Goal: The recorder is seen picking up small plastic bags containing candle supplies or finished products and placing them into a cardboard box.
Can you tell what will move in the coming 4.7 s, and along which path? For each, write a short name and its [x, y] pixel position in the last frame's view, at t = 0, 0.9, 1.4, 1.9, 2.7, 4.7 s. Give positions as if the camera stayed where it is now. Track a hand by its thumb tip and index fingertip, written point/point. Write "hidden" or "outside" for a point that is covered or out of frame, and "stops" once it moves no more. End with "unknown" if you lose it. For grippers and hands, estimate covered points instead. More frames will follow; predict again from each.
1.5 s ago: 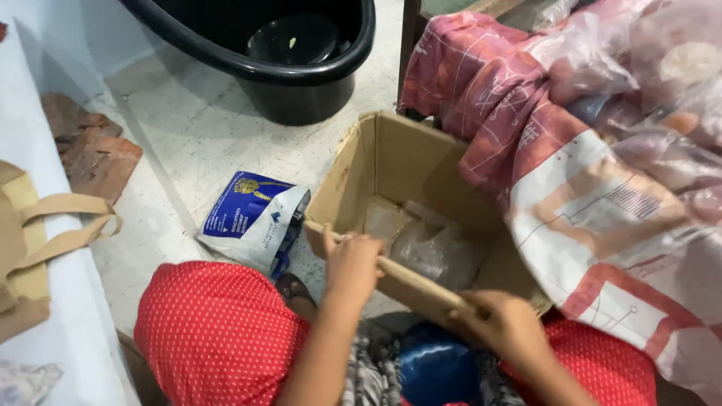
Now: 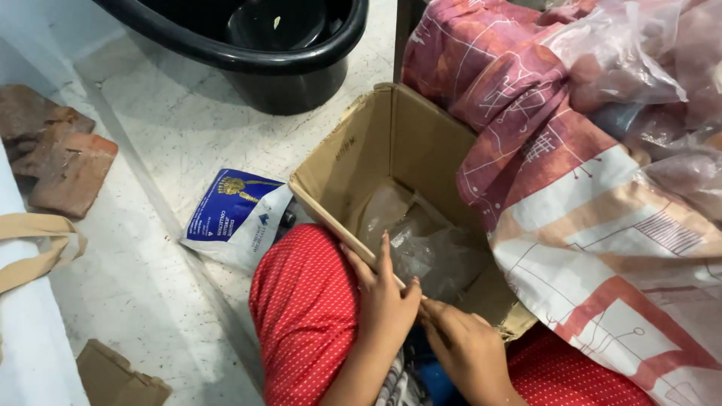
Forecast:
open cardboard box: [406, 214] [388, 250] [398, 248] stops
left hand: [423, 280]/[380, 231] [345, 330]/[353, 285] [343, 292]/[335, 245] [348, 180]/[341, 159] [349, 217]/[350, 207] [354, 193]/[352, 188]
right hand: [425, 328]/[422, 301] [372, 385]/[358, 352] unknown

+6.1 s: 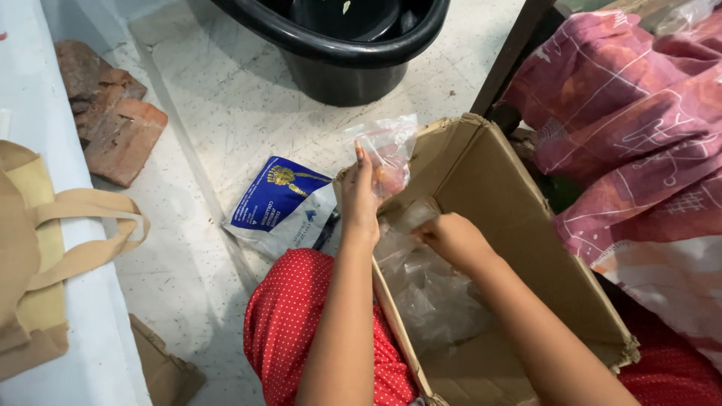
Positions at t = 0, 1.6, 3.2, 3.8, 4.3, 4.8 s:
small clear bag with reddish candles: [386, 158] [416, 218] [415, 218] [415, 218] hidden hidden
frosted bag with pink candles: hidden hidden hidden hidden [591, 129] [422, 210]
left hand: [360, 153]/[380, 153] [394, 163]/[408, 178] [399, 163]/[411, 178] [397, 164]/[408, 179] [417, 177]/[426, 163] [410, 182]/[416, 181]
right hand: [422, 247]/[416, 241] [428, 238]/[429, 235] unknown

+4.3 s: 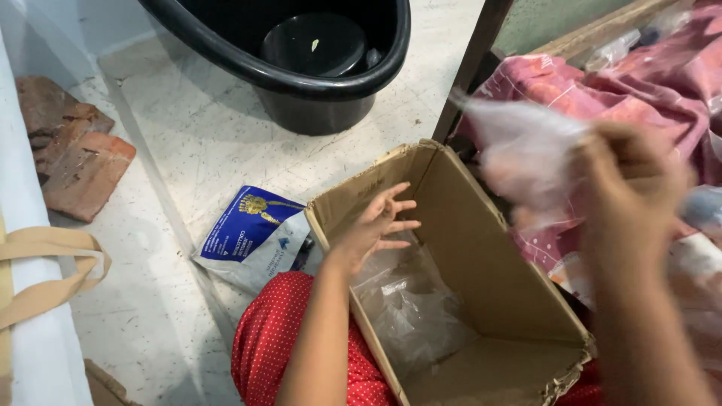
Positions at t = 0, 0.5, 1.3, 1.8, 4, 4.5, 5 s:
frosted bag with pink candles: [528, 158] [397, 230] [377, 210] [388, 218] [381, 263] stops
left hand: [392, 199]/[403, 185] [388, 204]/[394, 202] [358, 188]/[361, 187] [372, 194]/[378, 195] [441, 204]/[442, 181] [499, 226]/[499, 202] [499, 208]/[509, 197]
right hand: [588, 145]/[586, 140] [425, 244]/[428, 242] [430, 283]/[431, 279] [429, 250]/[427, 259] unknown

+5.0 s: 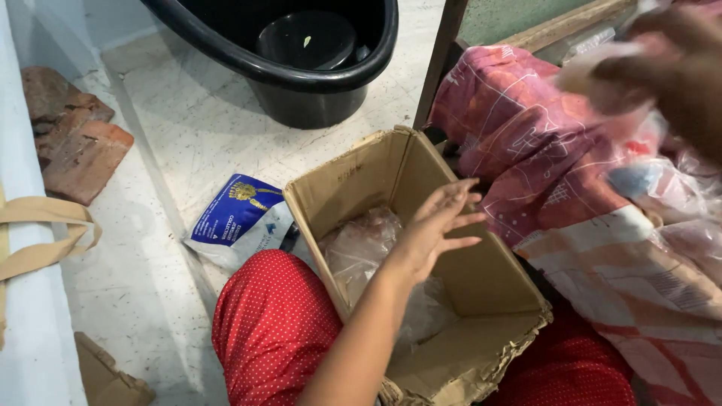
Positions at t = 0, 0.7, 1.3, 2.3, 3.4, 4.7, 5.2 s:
bunch of small clear candle bags: [604, 77] [406, 224] [378, 211] [361, 200] [377, 211] [349, 196] [389, 218]
clear bag with white candle: hidden hidden hidden [656, 172] [347, 241] [374, 279] [360, 289]
left hand: [460, 192]/[474, 185] [386, 220]/[415, 218] [348, 198]/[379, 196] [333, 193]/[357, 188] [359, 211]/[367, 205] [346, 193]/[331, 187] [387, 219]/[379, 203]
right hand: [646, 114]/[619, 85] [421, 276]/[408, 223] [605, 196]/[642, 134] [633, 214]/[631, 187] [351, 270]/[369, 242] [418, 288]/[414, 278] [426, 241]/[422, 239]

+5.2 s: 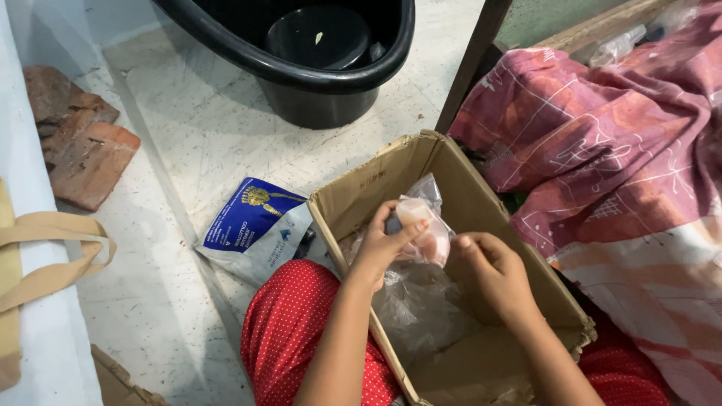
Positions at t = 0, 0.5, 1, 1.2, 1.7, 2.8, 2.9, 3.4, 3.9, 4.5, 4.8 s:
bunch of small clear candle bags: [421, 223] [440, 250] [396, 222] [387, 212] [374, 206] [424, 248] [430, 252] [439, 262] [431, 279] [401, 240] [399, 239]
small clear bag with red-pink candles: hidden [467, 233] [478, 257] [475, 288] [441, 315] hidden hidden hidden hidden hidden hidden
small clear bag with cream and pink candles: hidden hidden hidden hidden hidden hidden hidden [462, 265] [445, 292] [461, 292] [446, 303]
left hand: [421, 225]/[408, 207] [430, 249]/[436, 226] [376, 213]/[394, 199] [364, 203]/[382, 190] [349, 195]/[367, 179] [425, 247]/[421, 220] [433, 254]/[430, 226] [435, 253]/[440, 227] [434, 274]/[447, 249] [407, 231]/[405, 214] [405, 227]/[401, 213]
right hand: [461, 247]/[455, 244] [474, 237]/[477, 222] [499, 257]/[500, 219] [481, 283]/[471, 262] [446, 303]/[445, 297] [463, 248]/[456, 231] [449, 263]/[452, 231] [473, 277]/[472, 251] [455, 270]/[451, 245] [476, 293]/[475, 283] [463, 315]/[469, 301]

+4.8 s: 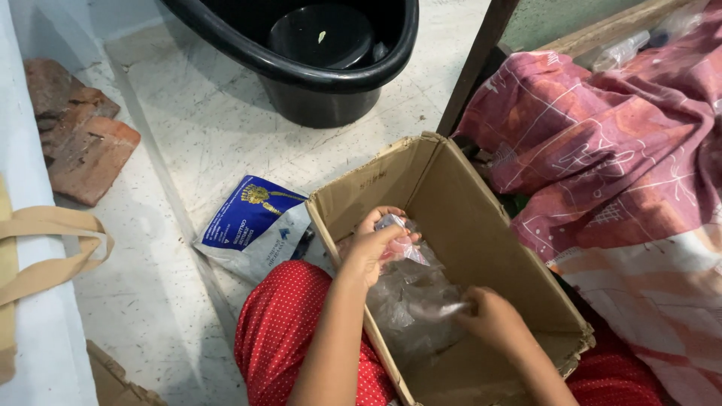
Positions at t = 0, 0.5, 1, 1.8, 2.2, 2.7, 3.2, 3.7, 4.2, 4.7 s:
bunch of small clear candle bags: [397, 239] [397, 237] [397, 238] [406, 246] [417, 258] [394, 261] [394, 261] [394, 261] [394, 261] hidden
small clear bag with cream and pink candles: [442, 304] [430, 328] [416, 311] [417, 329] [417, 329] hidden hidden hidden hidden hidden
small clear bag with red and blue candles: hidden hidden hidden hidden [428, 262] [457, 248] [441, 318] [419, 284] stops
left hand: [403, 227]/[400, 213] [403, 229]/[399, 213] [401, 224]/[398, 212] [415, 235]/[413, 218] [426, 241]/[418, 218] [399, 220]/[393, 205] [374, 210]/[374, 203] [374, 210]/[376, 204] [377, 213]/[378, 206] [446, 223]/[448, 218]
right hand: [460, 317]/[466, 303] [438, 335]/[434, 315] [428, 307]/[425, 299] [435, 262]/[417, 261] [446, 270]/[440, 260] [479, 256]/[484, 235] [462, 318]/[458, 315] [461, 306]/[449, 307] [465, 305]/[457, 294] [663, 180]/[667, 151]

